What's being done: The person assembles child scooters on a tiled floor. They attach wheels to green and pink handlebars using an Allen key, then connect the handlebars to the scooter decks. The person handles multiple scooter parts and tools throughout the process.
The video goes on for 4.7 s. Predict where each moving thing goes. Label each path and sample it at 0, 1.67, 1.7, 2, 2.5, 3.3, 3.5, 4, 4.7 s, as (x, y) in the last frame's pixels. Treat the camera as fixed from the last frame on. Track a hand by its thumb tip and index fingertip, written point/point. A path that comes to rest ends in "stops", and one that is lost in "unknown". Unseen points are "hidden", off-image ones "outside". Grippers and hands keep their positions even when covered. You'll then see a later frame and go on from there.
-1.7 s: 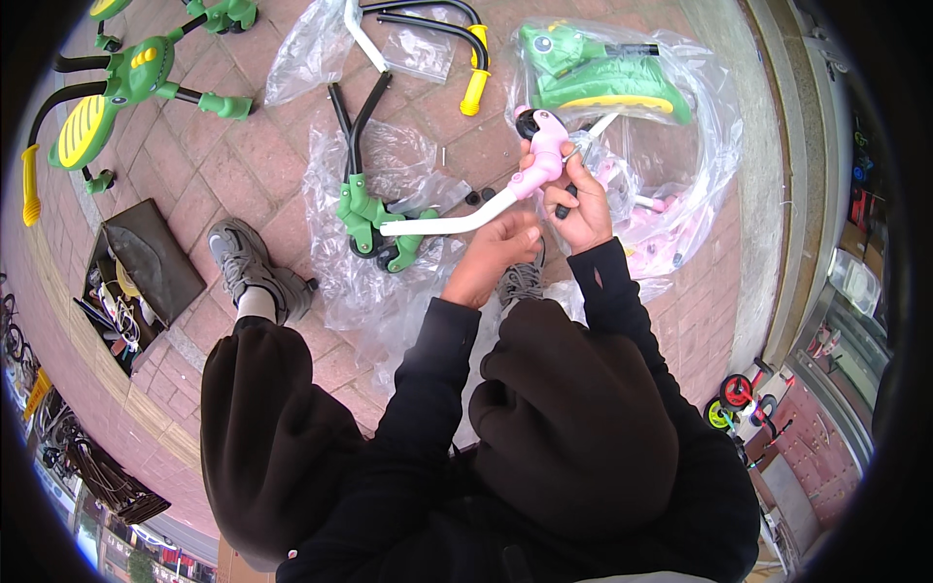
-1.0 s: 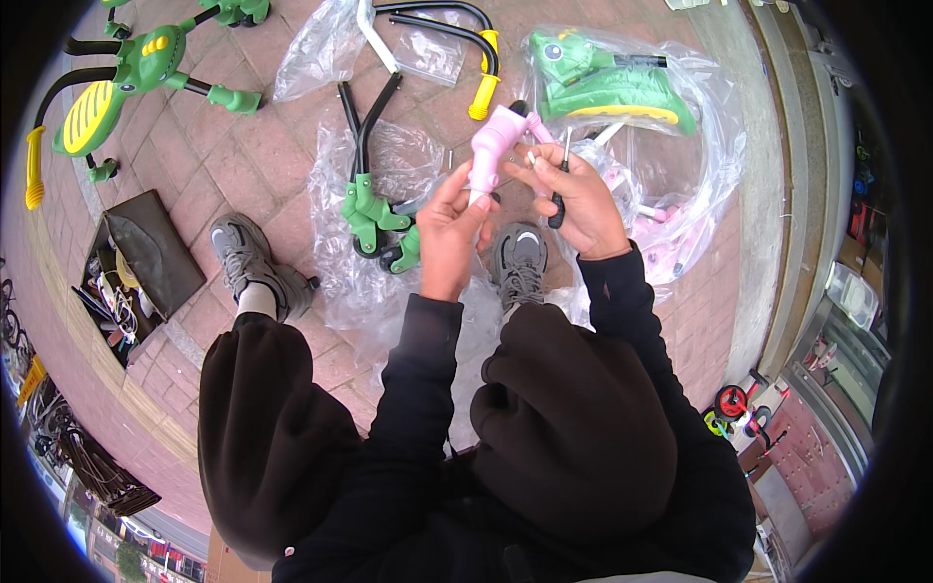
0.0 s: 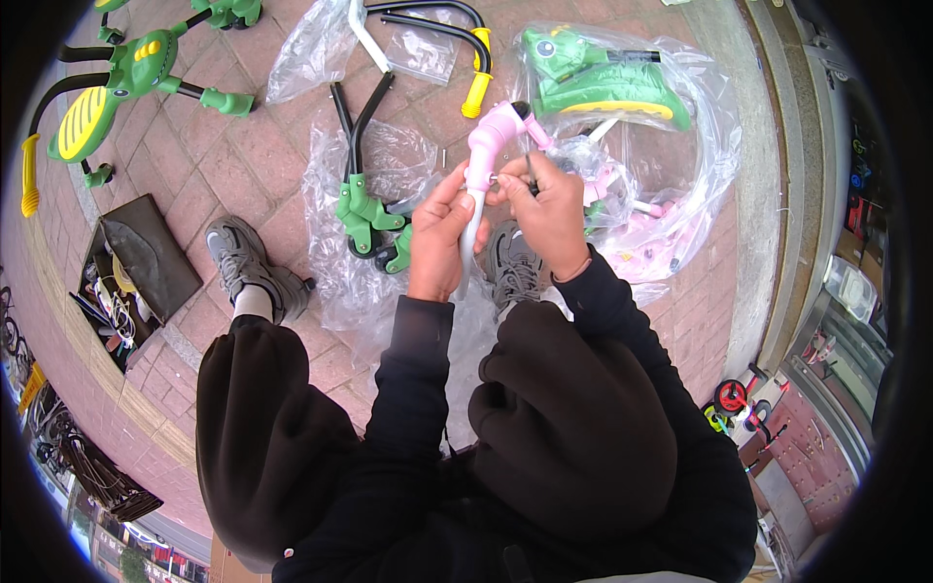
pink caster wheel with white tube leg: (484, 154) (543, 156) (543, 157) (510, 156) (488, 168) (467, 164) (471, 162) (466, 157) (478, 157)
black-handled screwdriver: (531, 175) (552, 220) (552, 222) (565, 201) (534, 194) (498, 141) (503, 141) (519, 201) (516, 189)
left hand: (472, 195)/(469, 162) (517, 215)/(511, 180) (517, 214)/(512, 179) (504, 204)/(502, 177) (487, 206)/(487, 191) (468, 205)/(466, 188) (469, 202)/(464, 186) (478, 203)/(476, 189) (489, 194)/(489, 183)
right hand: (502, 182)/(508, 186) (545, 183)/(530, 180) (547, 185)/(530, 179) (531, 194)/(526, 172) (506, 194)/(501, 184) (506, 149)/(502, 151) (507, 151)/(506, 149) (489, 192)/(489, 185) (493, 187)/(492, 163)

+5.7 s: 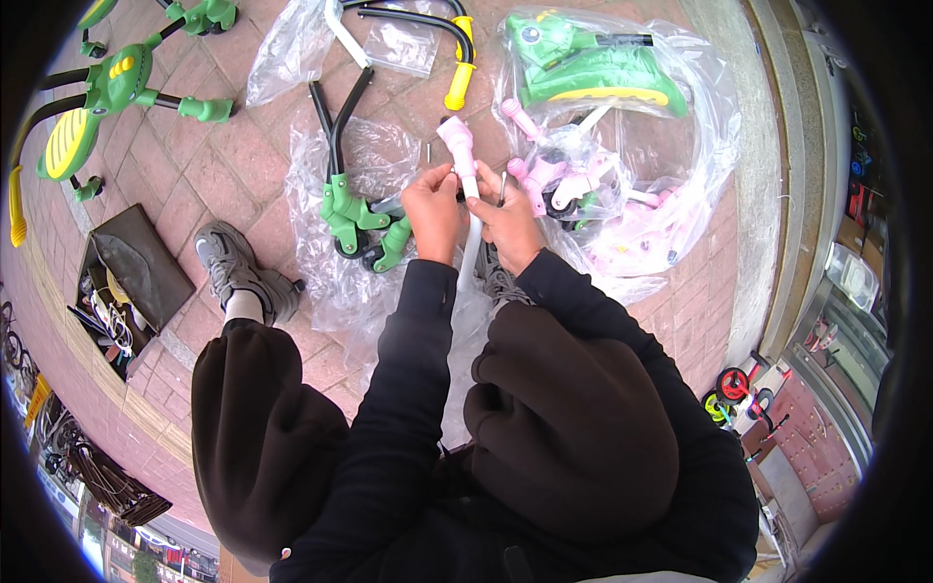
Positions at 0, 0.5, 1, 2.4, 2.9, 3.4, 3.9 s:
pink caster wheel with white tube leg: (462, 154) (441, 161) (429, 160) (433, 158) (432, 157) (430, 156) (437, 163)
black-handled screwdriver: (501, 192) (499, 181) (477, 187) (484, 182) (477, 186) (474, 185) (476, 202)
left hand: (452, 174)/(450, 164) (452, 200)/(432, 179) (437, 196)/(424, 180) (436, 196)/(420, 178) unknown
right hand: (470, 200)/(478, 165) (479, 187)/(479, 167) (487, 195)/(482, 180) (492, 177)/(494, 166) (488, 183)/(490, 172) (482, 196)/(483, 178) (478, 194)/(479, 204)

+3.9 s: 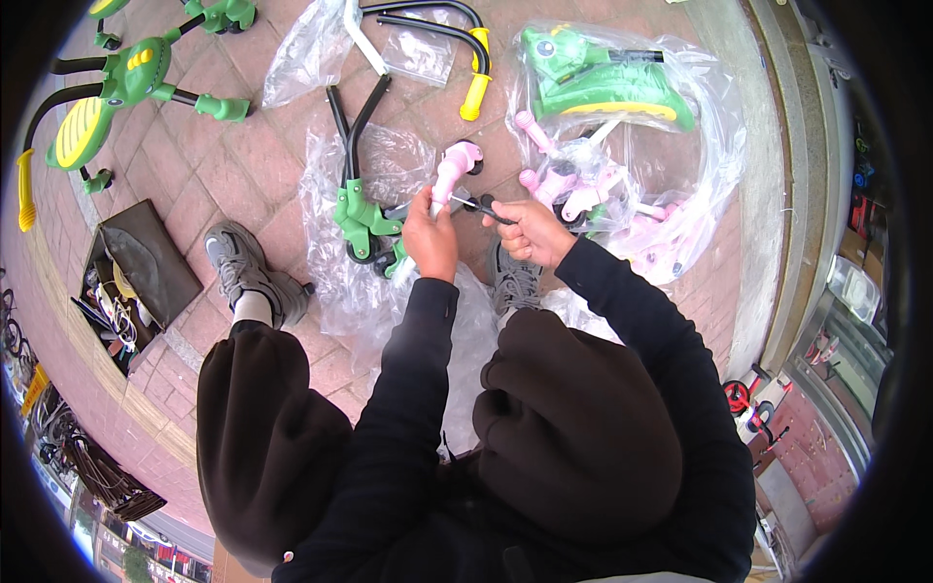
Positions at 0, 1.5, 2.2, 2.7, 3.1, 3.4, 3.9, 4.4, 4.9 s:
black-handled screwdriver: (488, 211) (466, 204) (488, 217) (470, 206) (464, 203) (484, 215) (471, 207) (468, 206) (493, 205)
left hand: (444, 207)/(427, 189) (447, 207)/(432, 195) (454, 211)/(439, 198) (453, 207)/(438, 195) (451, 205)/(436, 193) (455, 210)/(441, 197) (458, 209)/(444, 197) (457, 210)/(444, 195) (447, 201)/(433, 186)
right hand: (491, 204)/(491, 214) (473, 213)/(485, 213) (481, 216)/(483, 221) (480, 208)/(486, 217) (474, 214)/(479, 207) (480, 209)/(480, 215) (484, 211)/(483, 218) (476, 213)/(484, 214) (494, 214)/(503, 221)

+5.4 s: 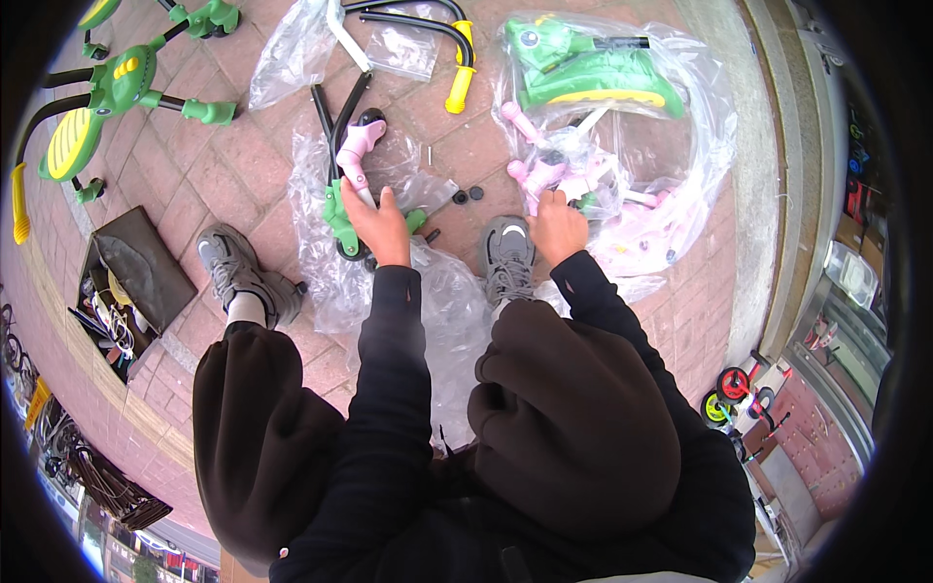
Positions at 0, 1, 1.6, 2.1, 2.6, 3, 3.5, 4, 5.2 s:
black-handled screwdriver: (525, 192) (634, 185) (608, 164) (483, 185) (479, 208) (494, 180) (497, 175) (501, 170) (511, 207)
pink caster wheel: (574, 181) (583, 176) (555, 194) (462, 210) (443, 249) (443, 249) (448, 244) (454, 241) (373, 135)
bent white tube: (340, 32) (340, 32) (331, 22) (396, 139) (449, 141) (436, 126) (440, 128) (474, 155) (469, 181)
left hand: (386, 188)/(348, 176) (398, 120)/(381, 99) (358, 54)/(353, 53) (419, 184)/(416, 170) (440, 183)/(446, 170) (424, 249)/(419, 252) (443, 269)/(428, 265) (453, 262)/(433, 254) (382, 141)/(356, 121)
right hand: (530, 219)/(546, 206) (606, 181)/(613, 181) (608, 173)/(579, 172) (475, 158)/(457, 173) (456, 161)/(451, 184) (470, 162)/(468, 167) (433, 118)/(445, 128) (475, 142)/(479, 146) (486, 202)/(489, 184)

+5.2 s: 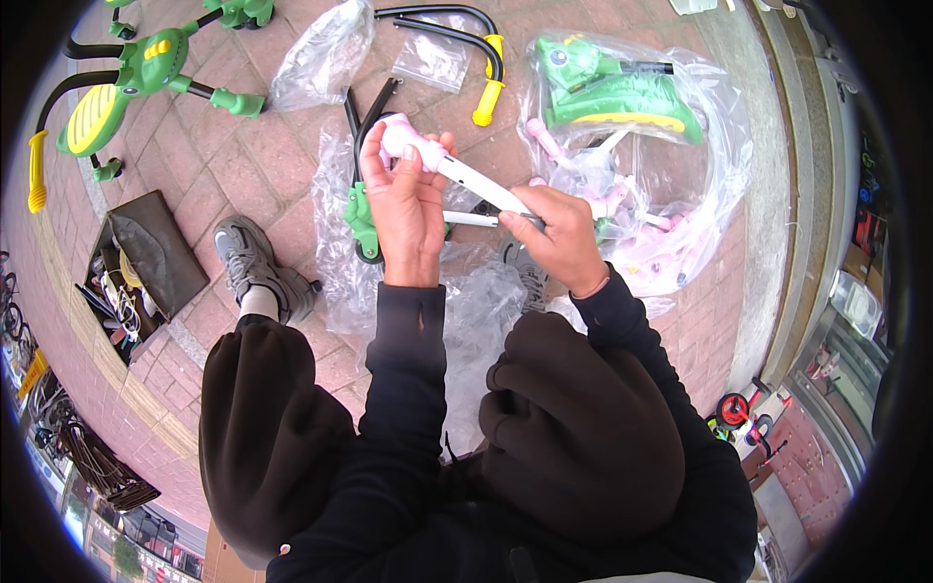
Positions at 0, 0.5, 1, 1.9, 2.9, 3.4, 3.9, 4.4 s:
black-handled screwdriver: (534, 222) (539, 210) (510, 235) hidden (505, 199) (533, 208) (538, 213) (543, 214)
pink caster wheel: (407, 141) (424, 136) (429, 147) (389, 145) (479, 138) (491, 126) (505, 126) (519, 127)
bent white tube: (496, 194) (516, 218) (501, 198) (417, 240) (473, 244) (496, 202) (505, 208) (510, 211)
left hand: (413, 147)/(387, 125) (435, 152)/(405, 120) (455, 159)/(409, 125) (379, 183)/(396, 164) (460, 183)/(472, 164) (509, 198)/(493, 159) (518, 202)/(504, 163) (521, 205)/(510, 165)
right hand: (510, 216)/(514, 198) (505, 208)/(497, 219) (503, 213)/(515, 196) (461, 162)/(454, 159) (498, 184)/(496, 176) (516, 174)/(507, 177) (527, 175)/(515, 178) (534, 176)/(524, 176)

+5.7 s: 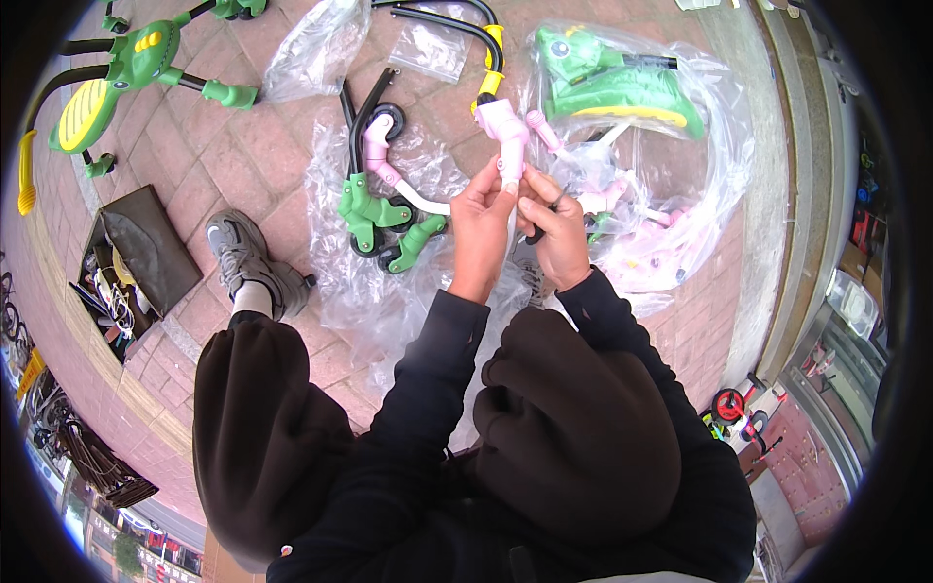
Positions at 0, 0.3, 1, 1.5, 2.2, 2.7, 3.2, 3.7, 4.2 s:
black-handled screwdriver: (545, 222) (557, 214) (626, 200) (610, 190) (576, 146) (572, 129) (560, 124) (551, 132) (544, 219)
pink caster wheel: (503, 128) (510, 134) (570, 109) (551, 110) (506, 81) (509, 70) (496, 66) (481, 61) (443, 137)
bent white tube: (510, 219) (532, 237) (597, 215) (580, 210) (551, 173) (547, 152) (536, 146) (524, 154) (508, 252)
clear plastic bag: (316, 50) (316, 50) (316, 50) (306, 48) (277, 23) (309, 31) stops
left hand: (516, 187)/(511, 156) (520, 193)/(514, 168) (415, 110)/(412, 97) (355, 63)/(337, 43) (302, 4)/(298, 4) outside outside (404, 68)/(408, 65) (453, 192)/(451, 181)
right hand: (527, 201)/(523, 167) (528, 210)/(534, 164) (604, 200)/(597, 151) (585, 195)/(576, 145) (551, 153)/(539, 112) (546, 134)/(538, 99) (535, 126)/(526, 95) (522, 138)/(512, 97) (503, 241)/(490, 168)

